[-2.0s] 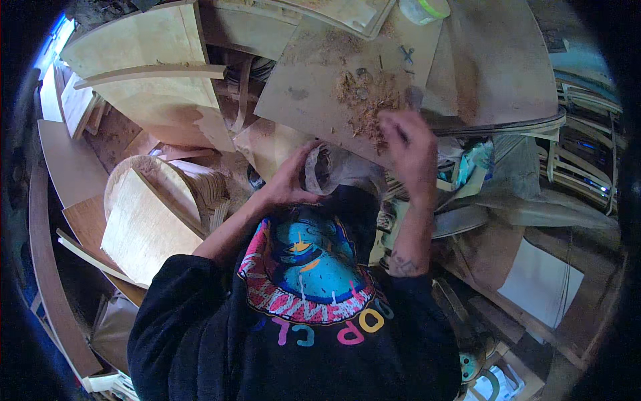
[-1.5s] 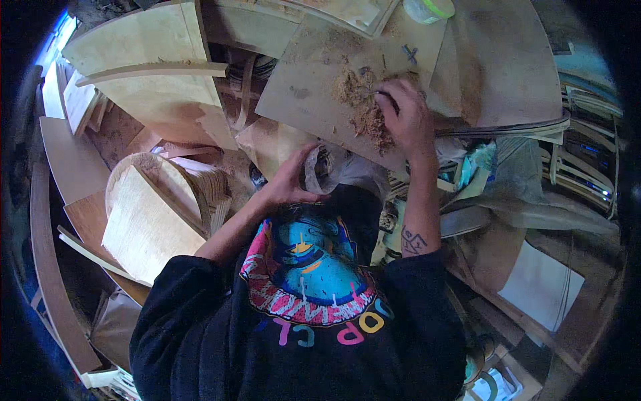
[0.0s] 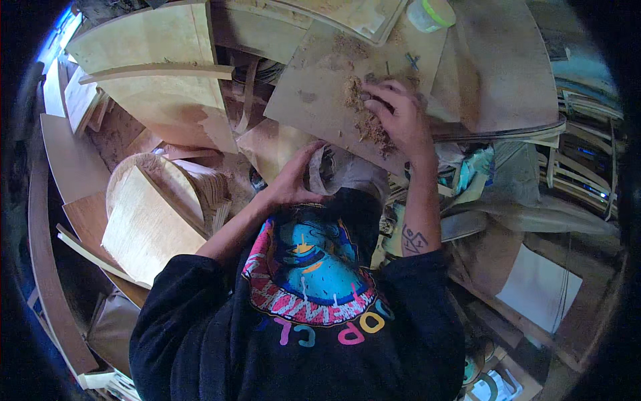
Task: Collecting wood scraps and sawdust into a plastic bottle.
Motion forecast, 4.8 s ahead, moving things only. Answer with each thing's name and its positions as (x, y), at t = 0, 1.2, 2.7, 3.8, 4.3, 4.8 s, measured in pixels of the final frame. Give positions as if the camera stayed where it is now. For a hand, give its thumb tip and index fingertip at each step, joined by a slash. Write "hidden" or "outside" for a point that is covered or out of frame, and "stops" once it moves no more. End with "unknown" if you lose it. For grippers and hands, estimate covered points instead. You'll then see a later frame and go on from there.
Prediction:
right hand: (375, 100)/(374, 87) (373, 89)/(378, 83) (373, 123)/(376, 116) (373, 134)/(372, 120) (389, 124)/(391, 113) (382, 149)/(386, 130)

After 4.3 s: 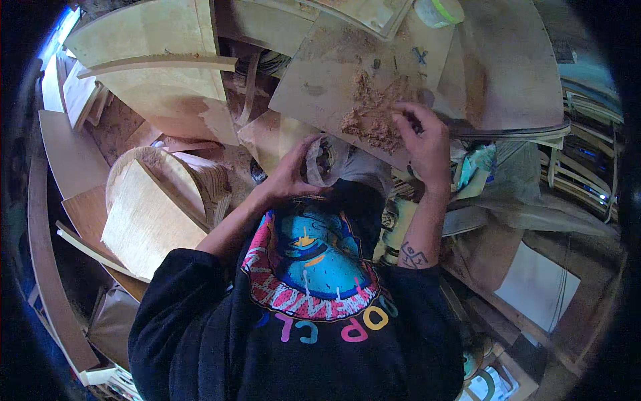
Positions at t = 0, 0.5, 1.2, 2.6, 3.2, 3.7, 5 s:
clear plastic cup of scraps: (325, 160) (324, 163) (321, 166) (326, 164) (319, 162) (314, 161) (306, 163)
pile of sawdust and shavings: (373, 114) (378, 113) (364, 117) (373, 114) (366, 111) (359, 112) (352, 109)
right hand: (396, 120)/(398, 109) (388, 145)/(392, 126) (383, 107)/(379, 97) (397, 129)/(419, 107) (384, 111)/(409, 87) (363, 138)/(380, 100) (378, 125)/(365, 108)

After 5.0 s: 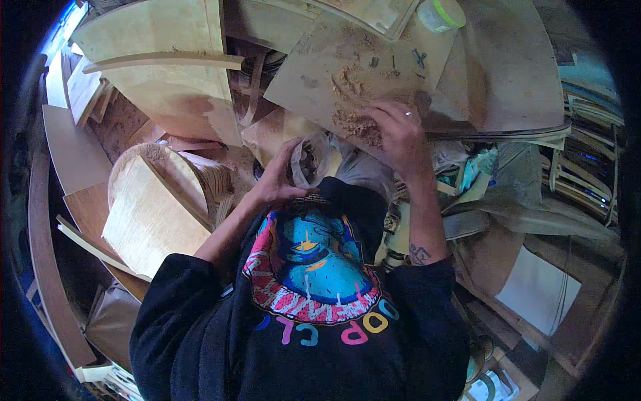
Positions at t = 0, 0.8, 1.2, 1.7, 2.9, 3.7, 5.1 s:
clear plastic cup of scraps: (309, 162) (300, 172) (266, 181) (256, 176) (232, 156) (465, 57) (485, 67)
pile of sawdust and shavings: (356, 108) (360, 113) (337, 95) (349, 97) stops
left hand: (313, 191)/(305, 138) (305, 204)/(295, 149) (280, 208)/(261, 160) (275, 202)/(251, 153) (258, 187)/(225, 133) (432, 99)/(445, 30) outside
right hand: (382, 126)/(369, 108) (370, 142)/(404, 116) (323, 118)/(354, 82) (422, 83)/(425, 73) (415, 69)/(415, 60) (440, 145)/(434, 156) (455, 169)/(447, 183)

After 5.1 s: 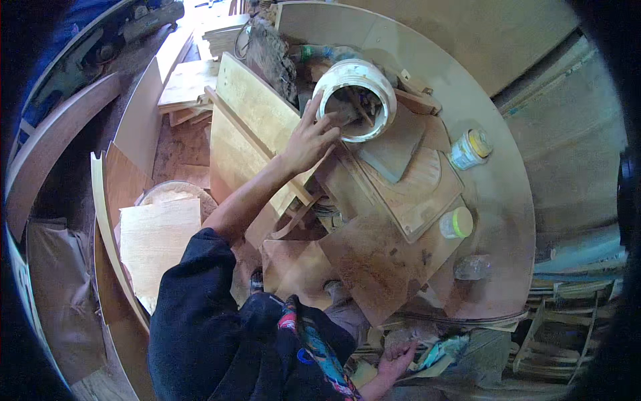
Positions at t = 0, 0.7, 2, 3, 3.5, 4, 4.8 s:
large white plastic jar: (355, 100) (360, 102) (355, 117) (455, 161) (453, 151) stops
clear plastic bottle with green label: (335, 55) (335, 55) (335, 55) (335, 55) (335, 55) (335, 55) (368, 60)
left hand: (333, 140)/(336, 133) (334, 143)/(339, 134) (402, 67)/(376, 69) (455, 153)/(460, 127) (403, 167)/(391, 120) (378, 185)/(381, 140) (362, 50)/(358, 35)
right hand: (418, 341)/(407, 350) (424, 335)/(414, 344) (402, 359)/(389, 364) (424, 256)/(423, 257) (416, 254)/(420, 253) (416, 256)/(418, 256) (412, 260)/(413, 261)

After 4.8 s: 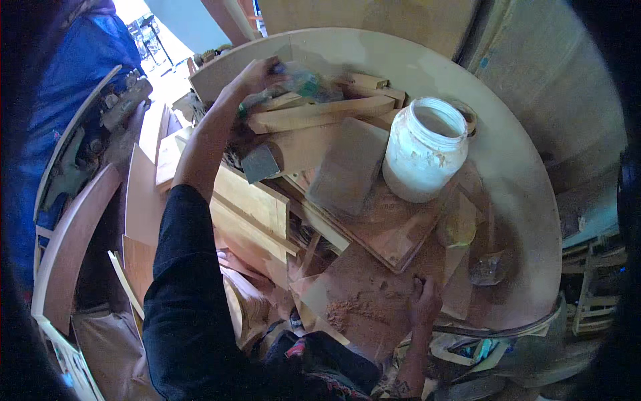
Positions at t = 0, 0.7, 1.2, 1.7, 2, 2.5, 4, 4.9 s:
clear plastic bottle with green label: (306, 84) (169, 36) (51, 104) hidden hidden (74, 319) (136, 360) (142, 345)
small blue-grey metal pieces: (418, 286) hidden hidden hidden hidden hidden (159, 364) (133, 322)
right hand: (418, 281)/(422, 279) (420, 269)/(425, 267) (424, 263)/(430, 259) (426, 259)/(432, 251) (426, 262)/(432, 254) (175, 296)/(163, 301) (160, 366)/(155, 360) (133, 318)/(129, 321)

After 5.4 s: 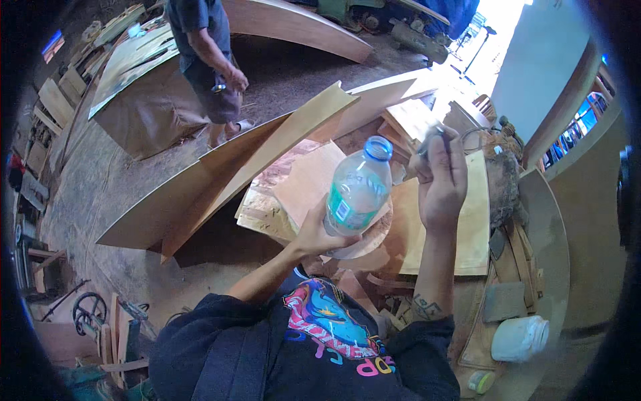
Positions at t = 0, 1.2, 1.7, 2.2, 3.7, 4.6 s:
clear plastic bottle with green label: (358, 195) (379, 214) (522, 208) (550, 304) (545, 308) (545, 308)
left hand: (357, 240)/(348, 192) (367, 247)/(371, 215) (499, 243)/(501, 210) (536, 312)/(545, 292) (505, 267)/(508, 261) (514, 234)/(512, 231)
right hand: (437, 138)/(429, 130) (416, 260)/(412, 247) (349, 354)/(349, 343) (384, 387)/(382, 378) unknown

